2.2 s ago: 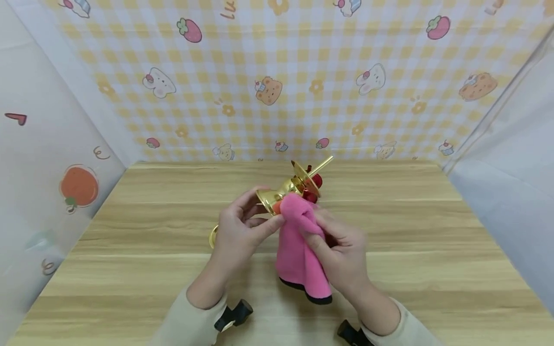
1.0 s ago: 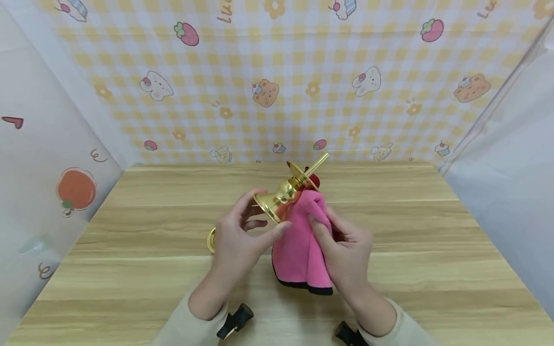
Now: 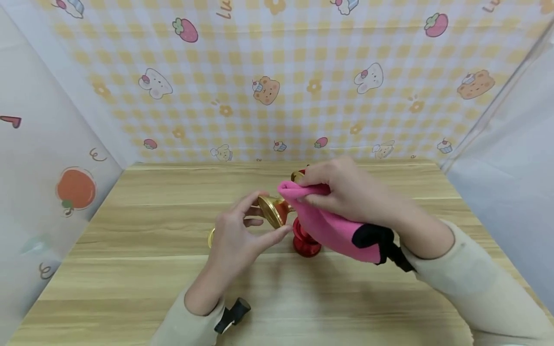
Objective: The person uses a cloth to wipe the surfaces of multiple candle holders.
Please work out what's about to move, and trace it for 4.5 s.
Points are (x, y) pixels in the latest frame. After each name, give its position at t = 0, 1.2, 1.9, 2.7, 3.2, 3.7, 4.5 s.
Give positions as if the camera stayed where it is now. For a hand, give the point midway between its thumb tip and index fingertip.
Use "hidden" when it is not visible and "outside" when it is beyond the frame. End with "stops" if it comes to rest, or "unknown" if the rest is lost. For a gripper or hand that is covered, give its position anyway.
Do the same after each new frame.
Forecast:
pink cloth with black trim: (333, 229) (343, 234) (342, 233) (329, 207) (321, 191) (304, 203) (319, 201)
gold candle holder: (279, 207) (284, 227) (279, 213) (295, 239) (302, 235) (299, 234) (291, 229)
left hand: (279, 213) (289, 227) (282, 219) (290, 242) (281, 238) (276, 235) (271, 237)
right hand: (296, 199) (301, 193) (309, 210) unknown

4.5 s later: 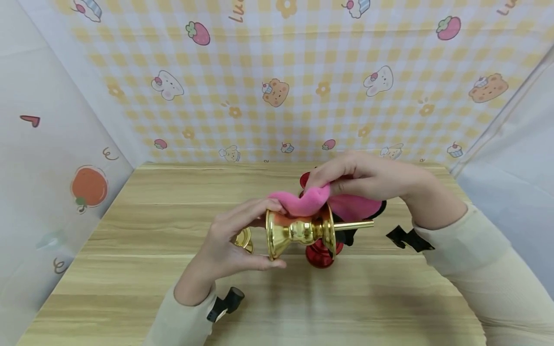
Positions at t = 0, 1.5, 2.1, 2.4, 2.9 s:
pink cloth with black trim: (329, 203) (316, 223) (296, 216) (292, 212) (290, 212)
gold candle holder: (301, 231) (279, 198) (264, 193) (260, 192) (256, 197)
left hand: (281, 238) (265, 208) (259, 202) (257, 199) (253, 206)
right hand: (315, 198) (299, 171) (287, 167) (282, 165) (277, 169)

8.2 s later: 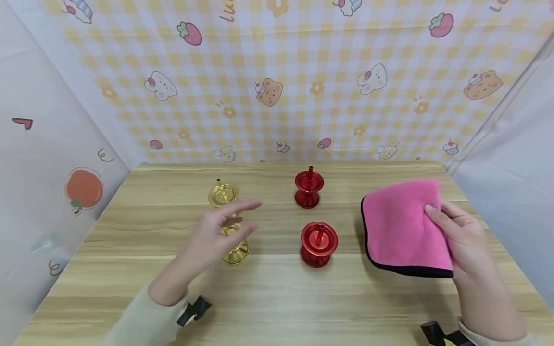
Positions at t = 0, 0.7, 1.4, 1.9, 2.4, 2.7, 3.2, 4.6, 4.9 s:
pink cloth with black trim: hidden (368, 235) (356, 238) (355, 240) (353, 239) (351, 236) (339, 232) (325, 229) (334, 235)
red candle holder: (319, 244) (319, 244) (319, 243) (319, 243) (321, 239) (318, 238) (304, 222) (294, 216) (300, 224)
left hand: (254, 217) (296, 250) (309, 254) (312, 252) (316, 249) (311, 249) (298, 231) (287, 224) (290, 231)

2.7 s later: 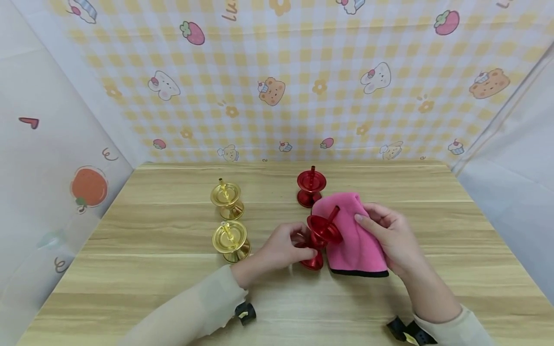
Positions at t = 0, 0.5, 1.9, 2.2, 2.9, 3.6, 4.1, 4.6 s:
pink cloth with black trim: (352, 236) (341, 233) (326, 229) (335, 235) (337, 229) (343, 253) (323, 242) (322, 240)
red candle holder: (319, 238) (305, 222) (295, 216) (301, 224) (301, 225) (305, 228) (291, 217) (289, 217)
left hand: (313, 249) (299, 230) (288, 224) (291, 231) (292, 233) (294, 233) (283, 223) (278, 222)
right hand: (350, 213) (344, 206) (325, 223) (326, 225) (327, 226) (327, 225) (316, 221) (319, 221)

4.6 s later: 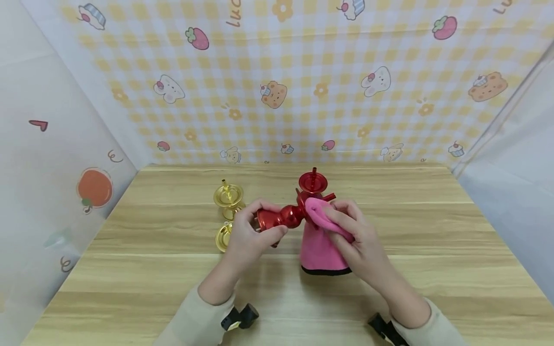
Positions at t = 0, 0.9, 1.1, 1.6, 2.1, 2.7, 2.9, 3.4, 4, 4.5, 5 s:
pink cloth with black trim: (323, 238) (331, 233) (333, 222) (332, 232) (341, 241) (353, 247) (347, 248) (329, 250) (323, 237) (326, 233) (332, 221)
red candle holder: (291, 216) (289, 222) (297, 231) (290, 221) (291, 221) (292, 221) (289, 219) (288, 216) (288, 210) (294, 207) (291, 202)
left hand: (280, 222) (278, 228) (284, 236) (277, 225) (278, 226) (280, 227) (278, 224) (278, 223) (278, 221) (282, 226) (284, 221)
right hand: (320, 220) (323, 216) (322, 211) (320, 222) (324, 227) (332, 236) (326, 232) (317, 219) (318, 215) (329, 211) (322, 217)

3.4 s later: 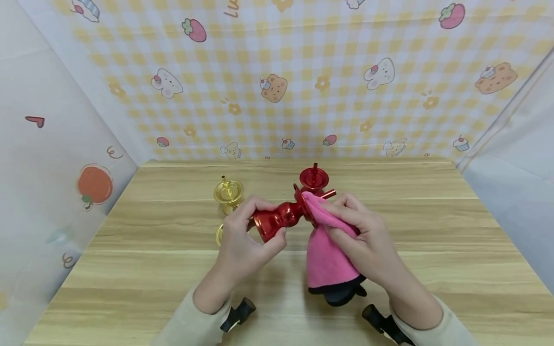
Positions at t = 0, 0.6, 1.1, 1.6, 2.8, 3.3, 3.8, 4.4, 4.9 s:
pink cloth with black trim: (330, 249) (324, 236) (326, 231) (333, 220) (307, 235) (301, 243) (311, 237) (317, 244) (317, 242)
red candle holder: (288, 214) (288, 208) (293, 205) (291, 200) (283, 193) (287, 195) (288, 206) (292, 223) (288, 234)
left hand: (277, 221) (277, 219) (282, 224) (283, 219) (275, 207) (283, 213) (288, 224) (292, 235) (288, 240)
right hand: (318, 218) (319, 213) (330, 209) (322, 216) (304, 215) (294, 226) (296, 227) (308, 215) (294, 206)

